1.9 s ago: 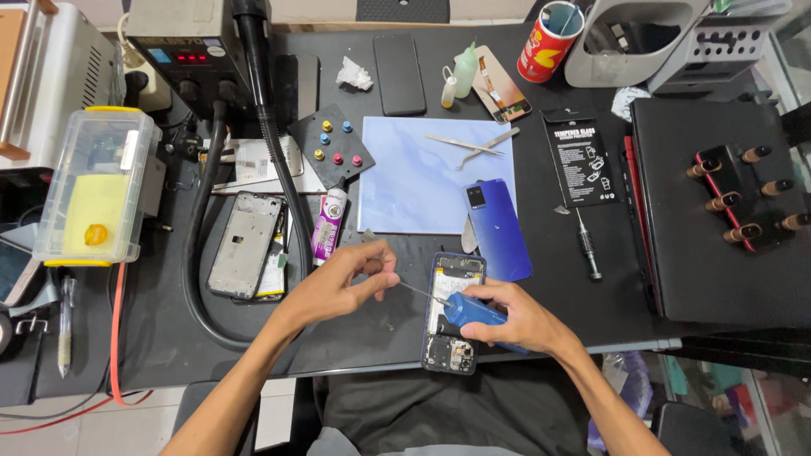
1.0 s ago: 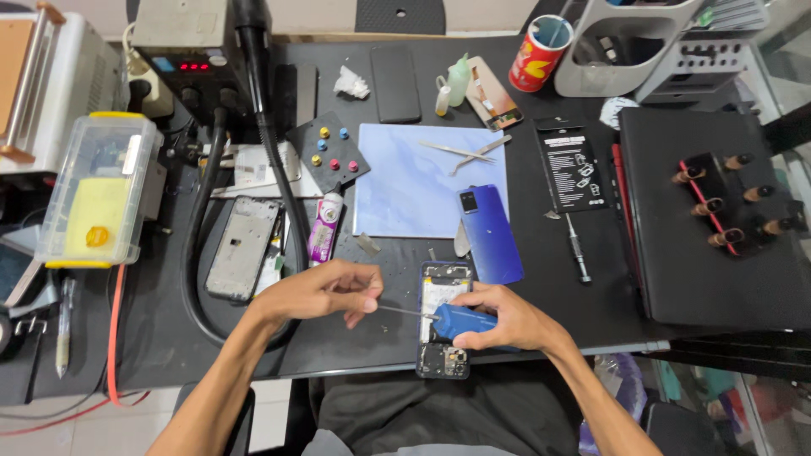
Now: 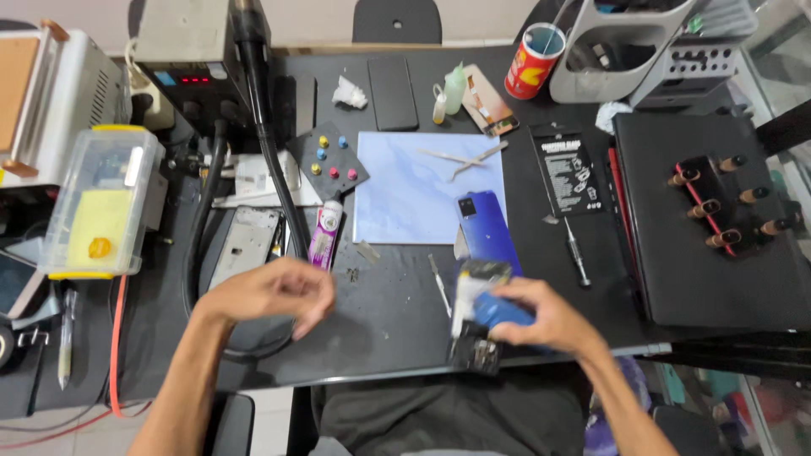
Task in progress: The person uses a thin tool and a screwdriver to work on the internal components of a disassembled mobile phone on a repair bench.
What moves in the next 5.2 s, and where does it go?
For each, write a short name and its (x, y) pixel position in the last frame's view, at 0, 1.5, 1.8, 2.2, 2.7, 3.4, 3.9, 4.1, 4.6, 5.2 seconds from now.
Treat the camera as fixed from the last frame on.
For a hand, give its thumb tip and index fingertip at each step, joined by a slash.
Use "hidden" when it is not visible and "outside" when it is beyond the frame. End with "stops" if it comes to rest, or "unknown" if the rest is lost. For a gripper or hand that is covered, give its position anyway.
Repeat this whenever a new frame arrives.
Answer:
opened smartphone with exposed battery: (479, 317) (412, 286) (414, 293) (412, 292) (415, 293) (413, 289) (412, 288) (406, 283) (405, 281) (402, 278)
blue rotary tool with thin metal shaft: (504, 314) (480, 309) (477, 309) (471, 315) (473, 314) (468, 318) (467, 320) (463, 325) (460, 327) (457, 329)
left hand: (323, 316)/(311, 319) (430, 285)/(433, 251) (432, 292)/(437, 257) (429, 292)/(433, 253) (432, 292)/(436, 255) (432, 276)/(434, 249) (431, 275)/(432, 246) (427, 270)/(424, 245) (427, 270)/(423, 245) (374, 233)/(432, 258)
right hand: (495, 336)/(487, 298) (465, 316)/(473, 297) (462, 318)/(474, 299) (456, 326)/(465, 307) (459, 325)/(464, 306) (453, 332)/(465, 312) (453, 333)/(465, 315) (450, 339)/(463, 321) (448, 341)/(460, 323) (443, 344)/(459, 328)

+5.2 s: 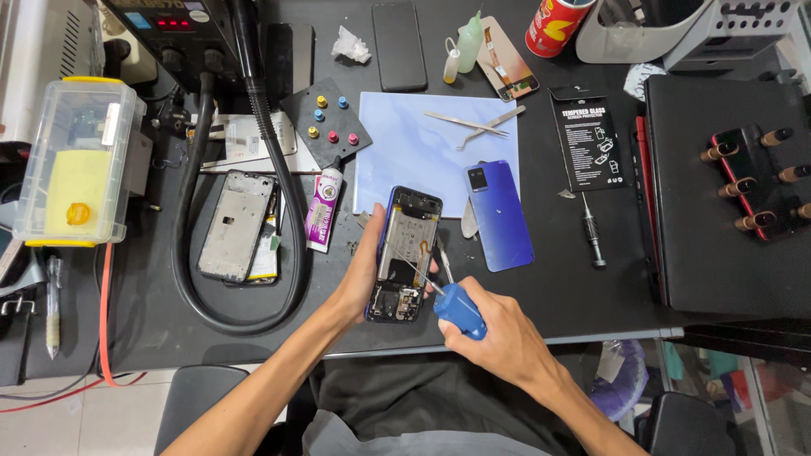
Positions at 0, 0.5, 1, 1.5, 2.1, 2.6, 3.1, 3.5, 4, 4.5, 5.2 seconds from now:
opened smartphone with exposed battery: (404, 255) (406, 254) (404, 246) (405, 248) (401, 246) (400, 246) (403, 246) (399, 242) (392, 238) (395, 239) (388, 236)
blue rotary tool with thin metal shaft: (460, 310) (460, 306) (449, 316) (458, 308) (451, 317) (449, 318) (442, 322) (448, 317) (444, 322) (443, 321) (441, 327)
left hand: (375, 206)/(436, 234) (362, 206)/(435, 233) (352, 204)/(428, 224) (369, 204)/(432, 216) (370, 204)/(426, 216) (370, 205)/(425, 218) (373, 206)/(427, 218) (368, 203)/(423, 214) (357, 200)/(415, 212) (360, 202)/(417, 215) (351, 198)/(409, 207)
right hand: (445, 325)/(462, 309) (445, 318)/(462, 305) (434, 328)/(447, 309) (440, 321)/(453, 301) (435, 332)/(451, 312) (433, 332)/(449, 312) (427, 339)/(438, 315) (431, 329)/(445, 310) (428, 339)/(440, 317) (429, 336)/(439, 313) (426, 343)/(439, 318)

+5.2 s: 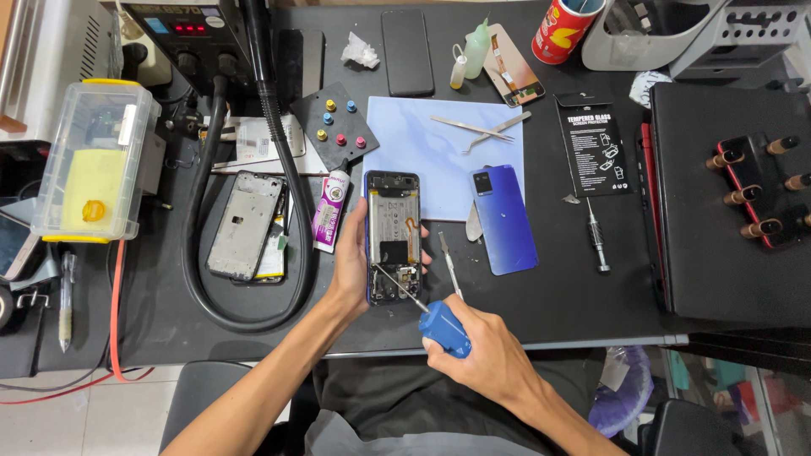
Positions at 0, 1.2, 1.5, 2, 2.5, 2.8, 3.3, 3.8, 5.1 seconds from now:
blue rotary tool with thin metal shaft: (445, 329) (452, 319) (458, 311) (461, 310) (453, 316) (450, 320) (449, 321) (445, 327) (440, 332)
left hand: (358, 201)/(415, 211) (359, 197)/(416, 210) (361, 197)/(418, 205) (378, 203)/(431, 217) (379, 203)/(432, 219) (374, 202)/(429, 218) (371, 201)/(426, 216) (362, 198)/(419, 209) (350, 193)/(409, 201)
right hand: (430, 345)/(443, 320) (436, 333)/(449, 307) (440, 323)/(454, 300) (444, 319)/(457, 305) (436, 328)/(448, 309) (434, 335)/(445, 314) (433, 337)/(445, 315) (432, 344)/(441, 321) (425, 350)/(437, 322)

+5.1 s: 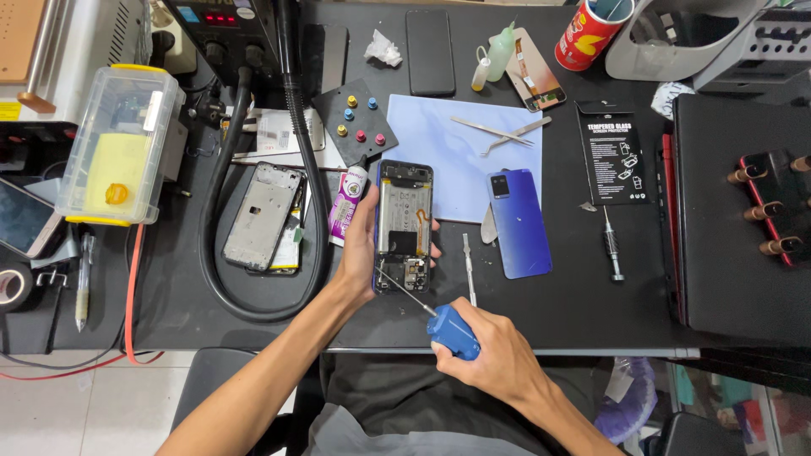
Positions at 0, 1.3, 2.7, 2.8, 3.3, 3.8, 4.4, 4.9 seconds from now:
opened smartphone with exposed battery: (403, 227) (398, 219) (365, 231) (361, 232) (349, 231) (345, 229) (334, 230) (322, 223)
blue rotary tool with thin metal shaft: (454, 332) (447, 328) (431, 322) (428, 322) (417, 320) stops
left hand: (371, 188)/(428, 200) (361, 181)/(419, 192) (328, 198)/(387, 204) (323, 199)/(382, 205) (309, 202)/(369, 203) (302, 199)/(365, 199) (291, 201)/(357, 199) (276, 195)/(344, 192)
right hand: (438, 349)/(451, 322) (433, 341)/(444, 320) (421, 340)/(430, 314) (417, 339)/(425, 308) (405, 338)/(412, 307) (403, 343)/(410, 310) (401, 342)/(405, 311) (402, 341)/(402, 300)

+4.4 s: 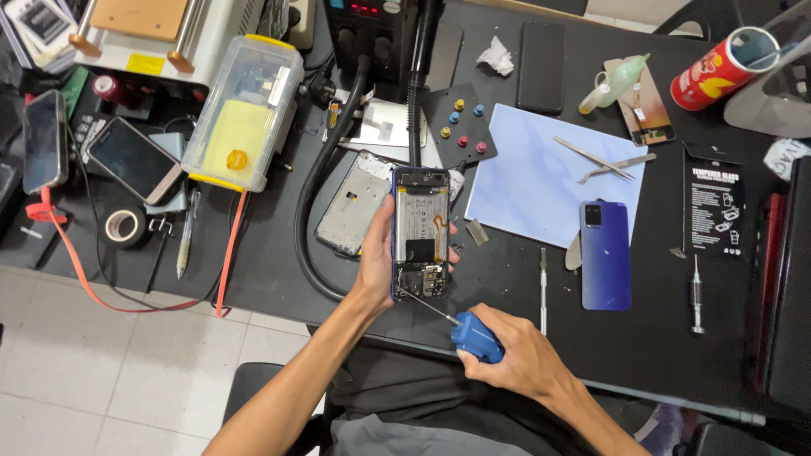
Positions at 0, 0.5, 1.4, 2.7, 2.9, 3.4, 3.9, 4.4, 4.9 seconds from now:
opened smartphone with exposed battery: (419, 233) (410, 224) (386, 217) (421, 194) (440, 212) (498, 176) (484, 196) (479, 192) (476, 189)
blue rotary tool with thin metal shaft: (476, 338) (477, 336) (458, 325) (506, 299) (517, 321) (546, 310) (529, 319) (507, 315) (504, 317)
left hand: (386, 198)/(444, 206) (372, 190)/(434, 197) (345, 184)/(409, 186) (382, 158)/(442, 164) (403, 177)/(465, 184) (463, 137)/(520, 151) (447, 159)/(505, 165) (445, 156)/(503, 164) (441, 156)/(498, 155)
right hand: (464, 355)/(471, 325) (464, 354)/(468, 313) (448, 345)/(453, 301) (495, 300)/(500, 274) (504, 321)/(502, 307) (537, 309)/(530, 301) (512, 328)/(522, 312) (492, 323)/(506, 316) (491, 325)/(505, 315)

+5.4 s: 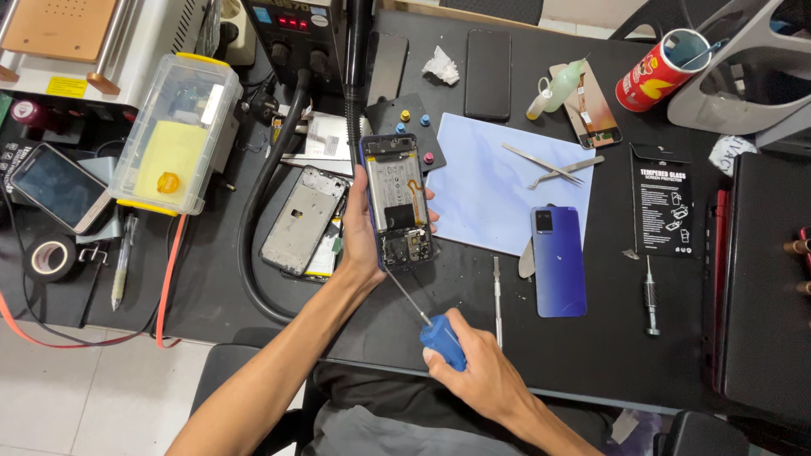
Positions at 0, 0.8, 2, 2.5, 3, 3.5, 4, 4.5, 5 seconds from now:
opened smartphone with exposed battery: (397, 200) (403, 205) (407, 208) (416, 213) (419, 215) (424, 220) (425, 220) (427, 229) (431, 233)
blue rotary tool with thin metal shaft: (442, 342) (446, 339) (469, 339) (501, 323) (515, 325) (492, 338) (499, 324) (523, 298) (534, 293)
left hand: (353, 168)/(420, 168) (360, 171)/(427, 168) (365, 170)/(431, 169) (380, 172)/(442, 184) (389, 172)/(452, 187) (394, 175)/(456, 193) (398, 177)/(457, 198) (400, 179)/(460, 202) (422, 197)/(463, 211)
right hand: (428, 353)/(445, 340) (430, 349)/(446, 336) (454, 358)/(465, 333) (490, 341)/(493, 298) (503, 344)/(507, 300) (485, 358)/(483, 315) (488, 343)/(492, 291) (504, 310)/(523, 280) (512, 298)/(528, 277)

